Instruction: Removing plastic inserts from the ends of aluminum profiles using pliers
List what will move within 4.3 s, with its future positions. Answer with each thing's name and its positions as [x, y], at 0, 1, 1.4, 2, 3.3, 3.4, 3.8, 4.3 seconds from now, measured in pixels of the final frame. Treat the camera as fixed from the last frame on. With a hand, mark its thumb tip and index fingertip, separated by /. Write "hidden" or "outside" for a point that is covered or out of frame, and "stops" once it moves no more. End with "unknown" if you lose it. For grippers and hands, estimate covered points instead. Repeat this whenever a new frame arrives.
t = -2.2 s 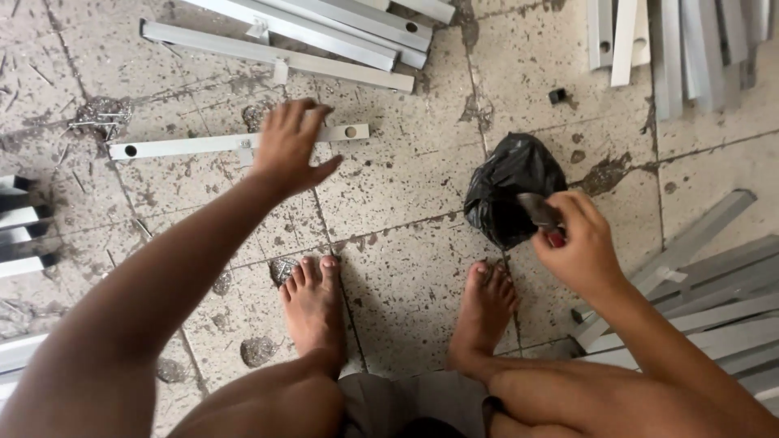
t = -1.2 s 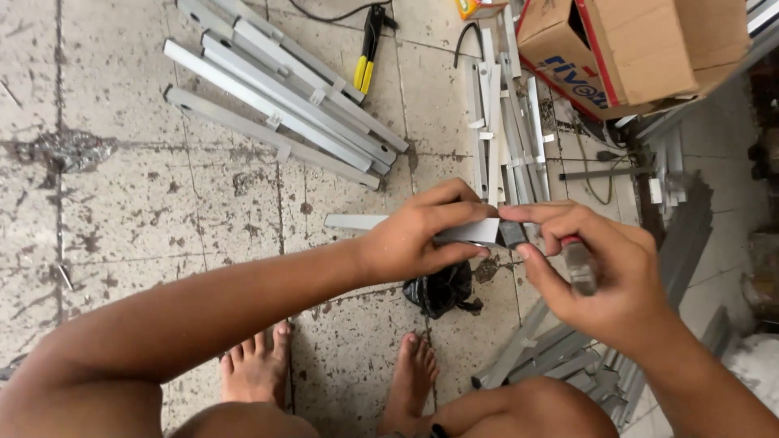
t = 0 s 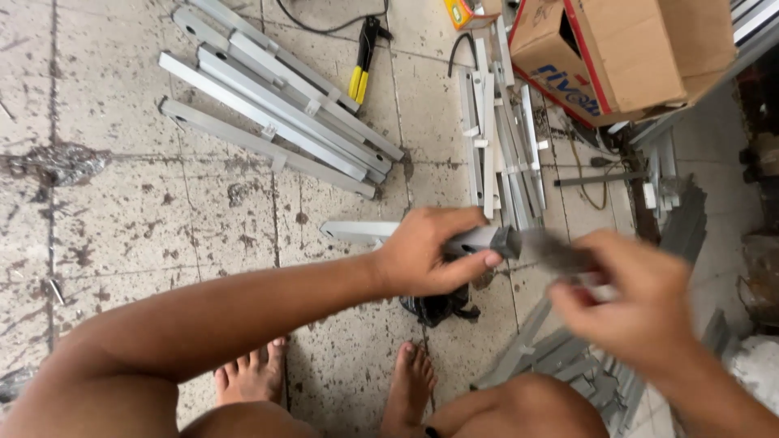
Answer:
red-handled pliers: [565, 259] [582, 251] [555, 233] [431, 291] [412, 281] [411, 273] [410, 272] [421, 275]
square aluminum tube: [414, 236] [411, 224] [422, 225] [356, 135] [273, 88] stops
square aluminum tube: [488, 144] [488, 144] [488, 144] [488, 144] [563, 141] [544, 134] [414, 213] [436, 203]
black plastic end cap: [510, 242] [491, 229] [507, 235] hidden hidden hidden hidden hidden
left hand: [496, 250]/[482, 246] [474, 239]/[472, 235] [478, 254]/[495, 230] [410, 152]/[393, 126] [580, 149]/[599, 123] [580, 134]/[601, 106] [489, 194]/[493, 165] [494, 205]/[496, 186]
right hand: [566, 279]/[576, 268] [573, 263]/[580, 241] [547, 263]/[539, 239] [441, 306]/[439, 295] [428, 288]/[432, 276] [425, 283]/[431, 272] [428, 280]/[426, 271] [432, 285]/[432, 271]

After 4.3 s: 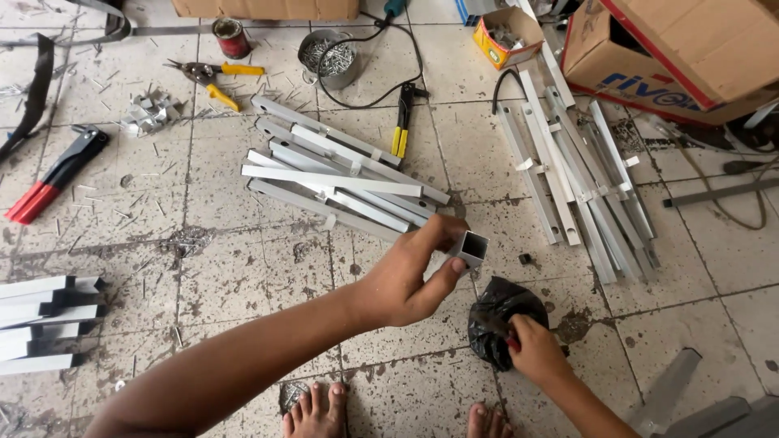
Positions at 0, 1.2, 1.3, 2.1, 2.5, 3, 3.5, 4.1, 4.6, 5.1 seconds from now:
red-handled pliers: [502, 331] [626, 318] [629, 307] [595, 335] [578, 329] [624, 338] [645, 293] [532, 329] [494, 341] [493, 333]
square aluminum tube: [448, 258] [521, 275] [523, 273] [482, 296] [465, 309] [442, 296] [443, 299] [466, 306] [279, 286] [314, 264]
black plastic end cap: hidden [562, 277] [563, 276] [568, 289] [544, 288] [512, 287] [505, 300] [511, 290] hidden hidden
left hand: [462, 257]/[468, 239] [542, 288]/[533, 273] [542, 287]/[533, 270] [542, 306]/[536, 288] [537, 322]/[537, 307] [501, 298]/[502, 293] [501, 310]/[494, 301] [493, 299]/[488, 285] [251, 260]/[232, 270] [390, 296]/[396, 264]
right hand: [515, 342]/[512, 326] [571, 313]/[596, 300] [577, 311]/[601, 303] [591, 337]/[585, 300] [591, 355]/[576, 320] [578, 342]/[577, 328] [608, 323]/[606, 301] [638, 350]/[640, 343] [504, 350]/[506, 341] [499, 346]/[503, 344]

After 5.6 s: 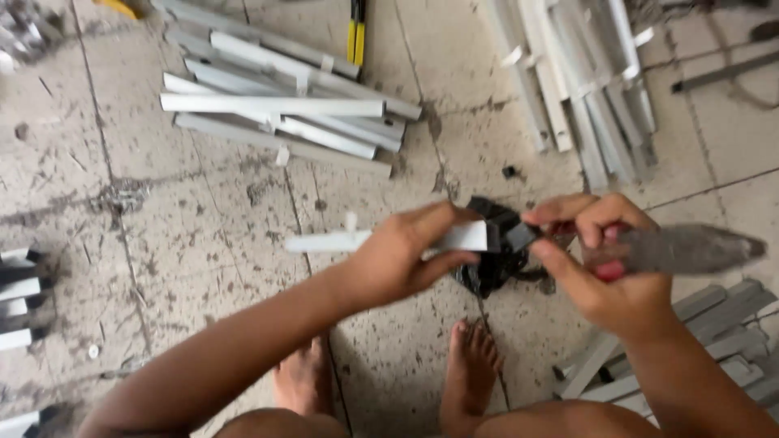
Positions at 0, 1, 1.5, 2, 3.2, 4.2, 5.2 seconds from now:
red-handled pliers: [663, 252] [577, 354] [622, 308] [554, 285] [641, 246] [468, 285] [743, 320]
square aluminum tube: [387, 240] [379, 288] [369, 286] [342, 289] [394, 225] [276, 114] [276, 114]
square aluminum tube: [545, 75] [545, 75] [545, 75] [545, 75] hidden [554, 129] [515, 246]
black plastic end cap: [520, 236] [540, 294] [536, 273] [493, 267] [490, 182] [375, 147] hidden
left hand: [468, 255]/[468, 222] [496, 314]/[503, 289] [496, 307]/[498, 266] [480, 296]/[478, 265] [431, 219]/[426, 203] [521, 170]/[564, 152] [512, 267]/[524, 219]
right hand: [538, 253]/[582, 247] [634, 344]/[550, 311] [539, 316]/[582, 309] [611, 312]/[599, 302] [597, 246]/[595, 239] [487, 288]/[484, 277] [571, 301]/[611, 264]

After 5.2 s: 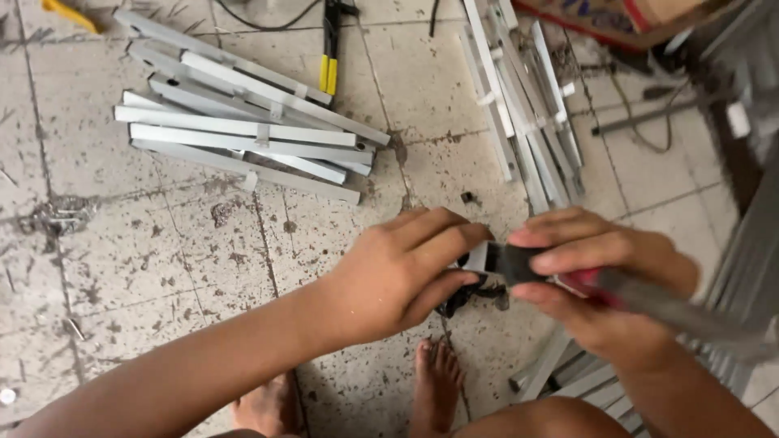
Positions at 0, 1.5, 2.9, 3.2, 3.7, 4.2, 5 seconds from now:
red-handled pliers: [651, 304] [608, 326] [546, 242] [545, 248] [507, 257] [427, 272] [420, 261]
square aluminum tube: [469, 258] [422, 250] [414, 249] [420, 251] [311, 203] [213, 239] [254, 240]
black plastic end cap: [521, 264] [520, 259] [476, 256] [478, 258] [277, 170] hidden hidden
left hand: [472, 271]/[481, 228] [476, 276]/[486, 245] [459, 276]/[450, 264] [466, 293]/[468, 268] [309, 195]/[301, 208] [148, 261]/[102, 277] [337, 240]/[334, 222]
right hand: [522, 301]/[552, 265] [511, 286]/[543, 267] [580, 274]/[567, 246] [575, 281]/[574, 266] [510, 271]/[511, 265] [442, 270]/[446, 261] [433, 268]/[435, 255]

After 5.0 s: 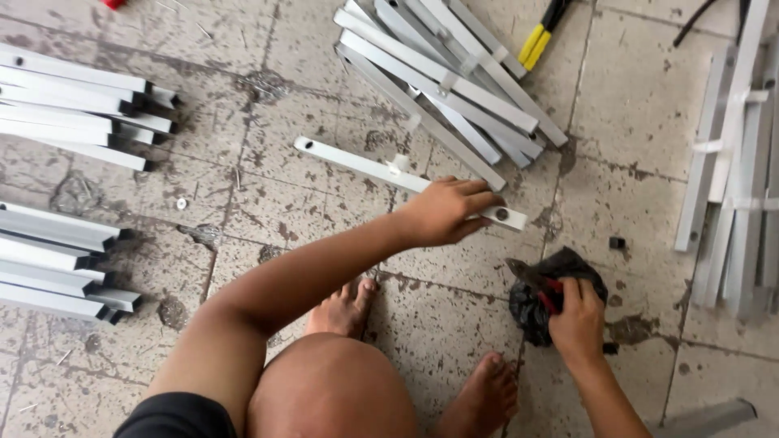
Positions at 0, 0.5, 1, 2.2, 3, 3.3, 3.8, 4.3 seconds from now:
red-handled pliers: [539, 283] [749, 339] outside outside [750, 342] outside [718, 286] [727, 235]
square aluminum tube: [409, 183] [546, 248] [565, 250] [560, 256] [558, 265] [555, 228] [370, 157] [417, 123]
square aluminum tube: [701, 152] [701, 152] [701, 152] [701, 152] [701, 152] [701, 152] [701, 152] outside
black plastic end cap: hidden [667, 302] outside [722, 327] [667, 324] [643, 238] [281, 120] [340, 65]
left hand: [489, 222]/[496, 204] [593, 281]/[619, 247] [647, 304]/[680, 271] [661, 321]/[683, 280] [643, 340]/[661, 304] [580, 254]/[578, 243] [324, 140]/[319, 146] [479, 231]/[487, 210]
right hand: [549, 297]/[560, 286] [683, 323]/[704, 306] [753, 371]/outside [699, 360]/outside [762, 390]/outside outside [690, 300]/[706, 301] [700, 242]/[730, 244]

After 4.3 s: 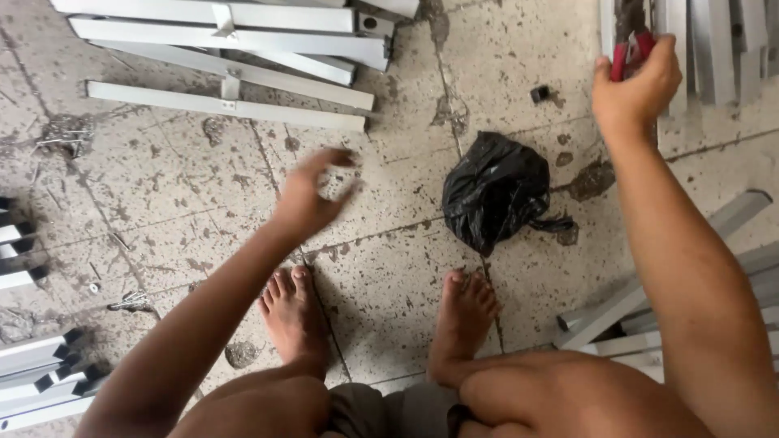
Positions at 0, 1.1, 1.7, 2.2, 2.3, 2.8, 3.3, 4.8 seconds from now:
red-handled pliers: [631, 43] [473, 200] [456, 227] outside outside outside outside [712, 347]
square aluminum tube: [611, 36] [272, 188] [277, 267] [209, 436] outside hidden hidden [223, 317]
black plastic end cap: hidden hidden hidden [579, 258] [548, 298] [470, 291] [526, 303] [545, 249]
left hand: [352, 185]/[346, 160] [313, 228]/[300, 202] [345, 258]/[346, 241] [456, 271]/[437, 230] [469, 276]/[449, 239] [474, 279]/[460, 244] [481, 277]/[479, 247] [477, 279]/[463, 244]
right hand: [607, 65]/[635, 53] [488, 206]/[496, 197] [496, 220]/[488, 223] [579, 285]/[669, 297] [557, 346]/[682, 388] [495, 313]/[571, 336] [533, 359]/[616, 353] [579, 270]/[595, 221]

